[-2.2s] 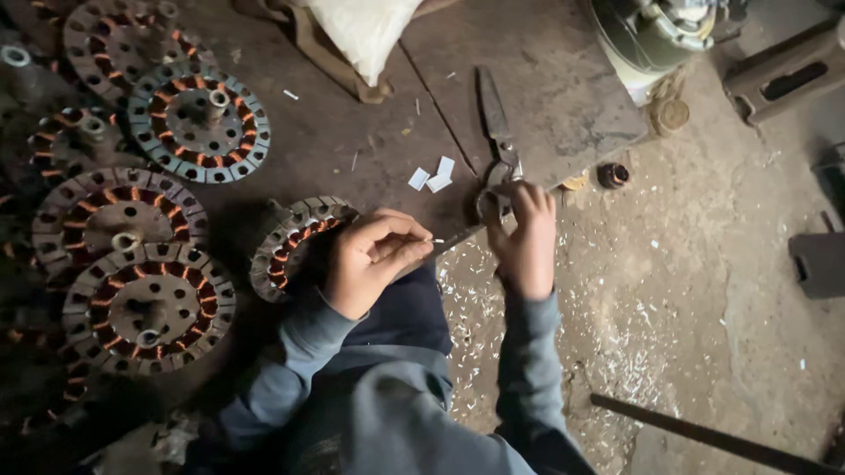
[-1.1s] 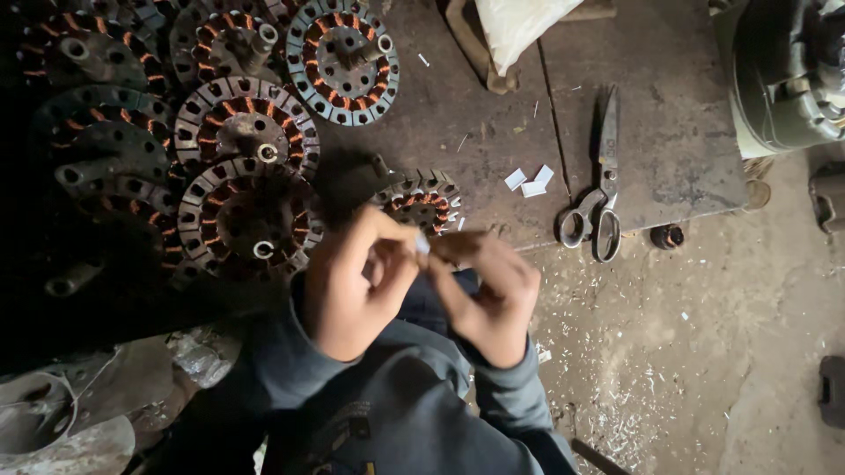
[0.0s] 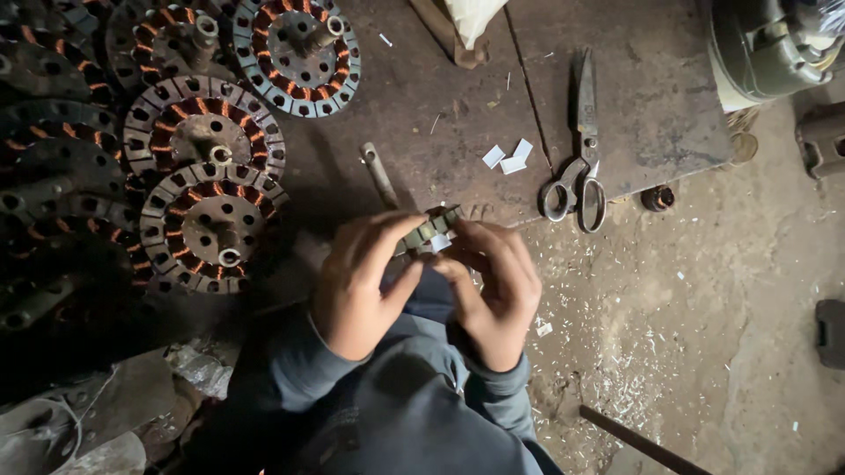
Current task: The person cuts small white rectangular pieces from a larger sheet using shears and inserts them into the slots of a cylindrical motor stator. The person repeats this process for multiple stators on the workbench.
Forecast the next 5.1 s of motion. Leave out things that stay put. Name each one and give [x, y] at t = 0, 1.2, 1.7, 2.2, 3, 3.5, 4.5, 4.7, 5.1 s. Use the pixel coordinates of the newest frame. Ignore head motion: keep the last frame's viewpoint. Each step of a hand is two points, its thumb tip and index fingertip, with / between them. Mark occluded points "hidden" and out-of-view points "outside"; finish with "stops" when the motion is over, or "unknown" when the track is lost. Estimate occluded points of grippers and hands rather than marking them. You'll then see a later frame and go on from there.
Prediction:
large metal shears: [585, 152] [585, 152] [585, 152] [586, 160] [479, 269] [474, 268] [475, 157] stops
copper-wound stator with white slot inserts: [420, 232] [394, 245] [387, 201] stops
small white paper piece: [494, 157] [494, 157] [494, 157] [493, 185] [492, 236] [478, 237] [445, 246] [429, 252] [395, 267]
left hand: [418, 258]/[419, 212] [406, 255]/[396, 226] [380, 203]/[359, 160] [508, 205]/[505, 151] [472, 241]/[483, 227] [461, 252]/[469, 232] [432, 256]/[430, 238] [416, 264]/[417, 248] [392, 280]/[377, 283]
right hand: [437, 255]/[461, 220] [425, 245]/[432, 227] [476, 220]/[479, 189] [561, 211]/[587, 196] [449, 323]/[465, 292] [441, 305]/[460, 299] [461, 250]/[467, 231] [443, 267]/[441, 252] [407, 277]/[402, 262]

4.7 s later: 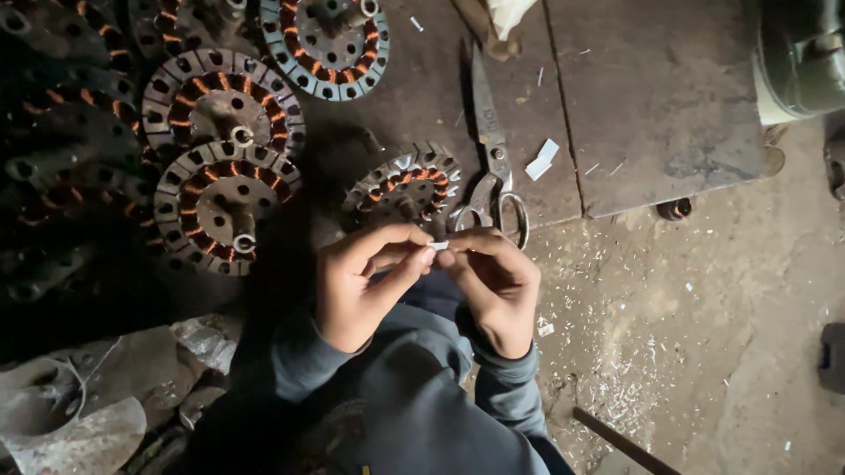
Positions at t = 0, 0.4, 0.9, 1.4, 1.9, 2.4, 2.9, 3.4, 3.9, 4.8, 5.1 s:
large metal shears: [494, 156] [494, 156] [494, 156] [494, 156] [494, 156] [494, 156] [494, 156] [492, 161] [496, 278] [497, 259] [473, 245]
copper-wound stator with white slot inserts: [401, 194] [401, 194] [392, 198] [453, 216] [451, 228] [452, 256] [451, 258] [382, 195] [421, 111] stops
small white paper piece: [438, 245] [399, 258] [419, 253] [440, 247] [463, 240] hidden hidden hidden hidden hidden hidden
left hand: [425, 257]/[427, 240] [399, 272]/[384, 273] [369, 232]/[350, 188] [419, 248]/[449, 192] [457, 252]/[452, 211] [451, 268]/[453, 234] [444, 266]/[443, 233] [387, 165]/[386, 138] [525, 177]/[563, 153] [473, 200]/[483, 185] [462, 200]/[479, 182]
right hand: [452, 261]/[451, 246] [415, 269]/[411, 254] [400, 213]/[403, 195] [469, 230]/[480, 217] [477, 245]/[493, 208] [476, 256]/[495, 235] [468, 259]/[493, 236] [487, 232]/[505, 202] [480, 303]/[485, 293] [482, 321]/[464, 282] [443, 305]/[463, 265]

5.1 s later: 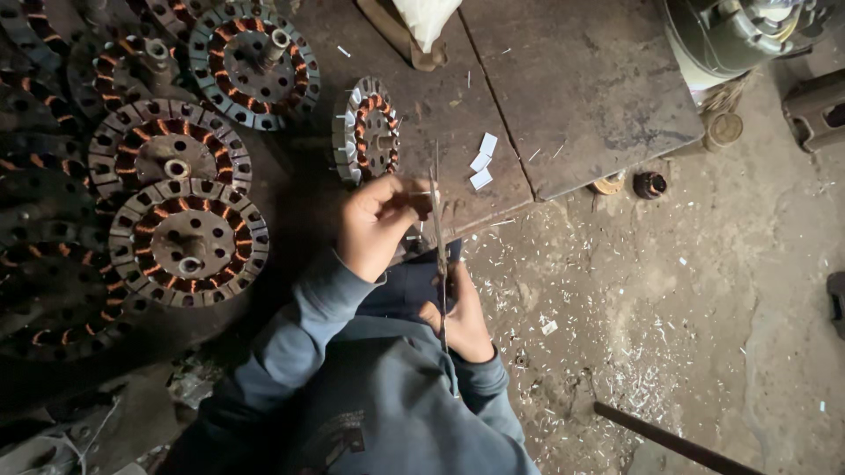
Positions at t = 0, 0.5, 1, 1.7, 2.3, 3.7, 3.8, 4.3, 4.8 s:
large metal shears: [441, 251] [442, 254] [441, 254] [471, 171] [469, 162] stops
copper-wound stator with white slot inserts: [368, 133] [368, 133] [368, 133] [368, 133] [368, 133] [368, 133] [365, 197] [393, 218] [402, 217]
small white paper piece: [425, 193] [438, 199] [431, 198] [420, 197] [442, 236] [387, 184] [371, 184] [397, 200] [422, 217]
left hand: [416, 209]/[428, 189] [416, 212]/[421, 196] [419, 221]/[422, 203] [416, 206]/[414, 185] [421, 245]/[423, 239] [356, 207]/[330, 164] [358, 214]/[339, 171] [376, 241]/[392, 191] [397, 236]/[397, 191]
right hand: [419, 313]/[437, 273] [420, 292]/[437, 282] [430, 300]/[442, 292] [467, 234]/[496, 219] [460, 255]/[459, 250] [400, 205]/[405, 197] [382, 201]/[391, 194] [422, 225]/[429, 219] [417, 242]/[444, 210]

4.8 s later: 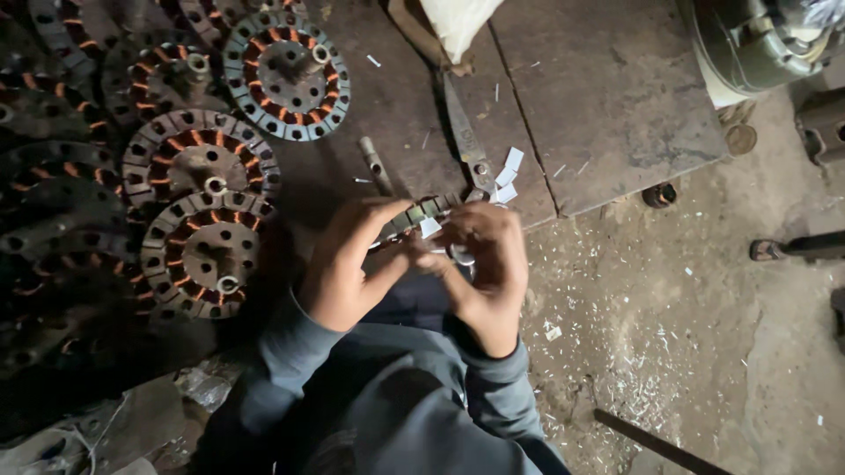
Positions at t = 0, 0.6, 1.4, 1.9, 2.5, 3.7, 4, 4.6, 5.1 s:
large metal shears: [475, 161] [475, 161] [475, 161] [484, 192] [552, 302] [476, 273] [479, 262] [475, 270] [475, 253]
copper-wound stator with white slot inserts: [409, 222] [416, 256] [403, 235] [355, 222] [351, 208] stops
small white paper piece: [504, 194] [504, 194] [504, 194] [504, 194] hidden [487, 229] [489, 224] [488, 236] [468, 228]
left hand: [404, 245]/[405, 200] [416, 266]/[407, 234] [395, 243]/[391, 215] [361, 178]/[357, 168] [512, 241]/[527, 195] [475, 234]/[481, 222] [479, 236]/[484, 225] [474, 245]/[483, 231] [474, 242]/[471, 227]
right hand: [424, 252]/[452, 220] [435, 262]/[454, 243] [438, 256]/[460, 229] [480, 269]/[508, 241] [503, 327]/[501, 331] [448, 305]/[469, 292] [452, 305]/[469, 299] [459, 319]/[471, 306] [482, 308]/[495, 300]

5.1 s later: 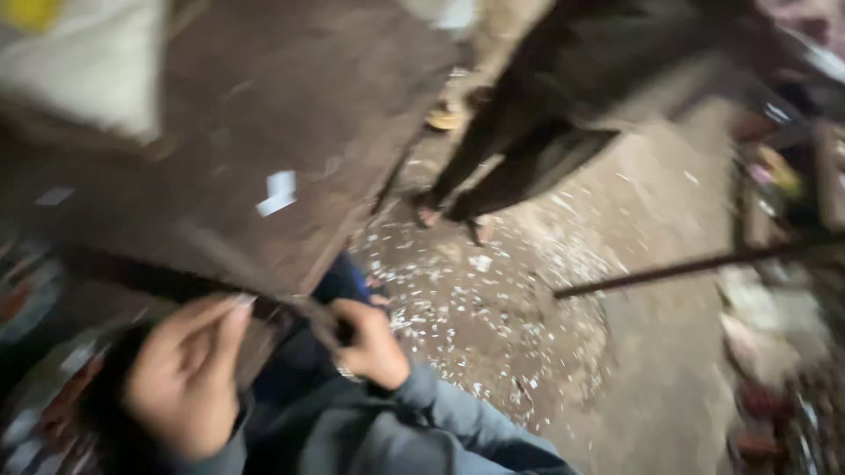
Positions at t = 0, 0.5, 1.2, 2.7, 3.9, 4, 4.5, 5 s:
large metal shears: [293, 301] [213, 219] stops
copper-wound stator with white slot inserts: [59, 416] [59, 416] [59, 416] [121, 398] [145, 397] [151, 393] [191, 410] [193, 405]
small white paper piece: [244, 301] [236, 309] hidden hidden [195, 368] hidden hidden hidden
left hand: [239, 321]/[226, 310] [237, 316]/[237, 305] [254, 329]/[245, 333] [118, 435]/[62, 407] [140, 423]/[88, 408] [148, 418]/[95, 407] [190, 420]/[136, 418] [208, 411]/[151, 404]
right hand: [327, 345]/[335, 327] [287, 316]/[284, 296] [275, 337]/[272, 326] [145, 398]/[119, 389] [169, 394]/[160, 367] [173, 389]/[162, 340] [195, 401]/[194, 358] [198, 400]/[192, 358]

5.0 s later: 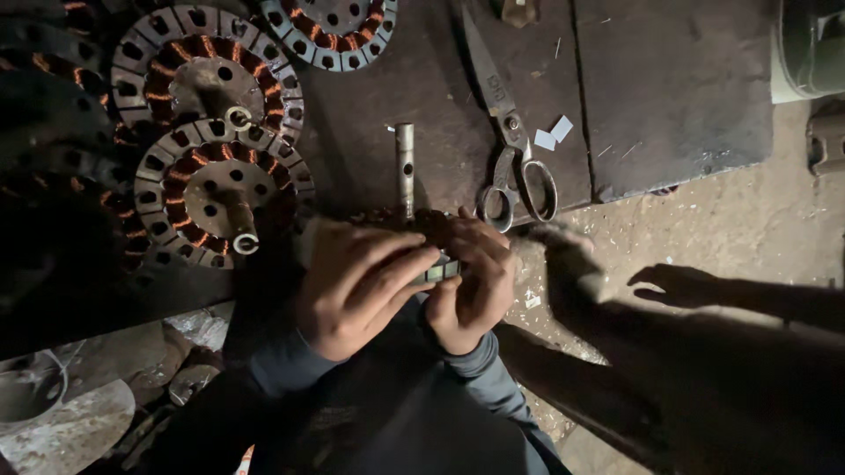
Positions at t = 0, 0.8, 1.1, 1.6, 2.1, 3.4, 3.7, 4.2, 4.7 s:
large metal shears: [511, 128] [501, 137] [499, 220] [545, 297] [490, 272] [519, 179] [510, 139] stops
copper-wound stator with white slot inserts: [422, 267] [369, 180] stops
small white paper piece: [545, 140] [545, 140] [545, 140] [524, 178] [486, 216] [489, 250] [453, 242] [450, 259] [421, 268]
left hand: [428, 282]/[433, 247] [410, 196]/[425, 174] [502, 190]/[532, 169] [527, 243]/[540, 188] [496, 226]/[503, 213] [491, 256]/[494, 241] [447, 245]/[449, 230] [442, 257]/[441, 255] [419, 271]/[404, 263]
right hand: [446, 275]/[462, 241] [492, 215]/[518, 185] [491, 283]/[512, 268] [511, 335]/[502, 320] [457, 325]/[477, 286] [496, 238]/[512, 232] [478, 251]/[481, 232] [468, 264]/[470, 253] [427, 290]/[434, 261]

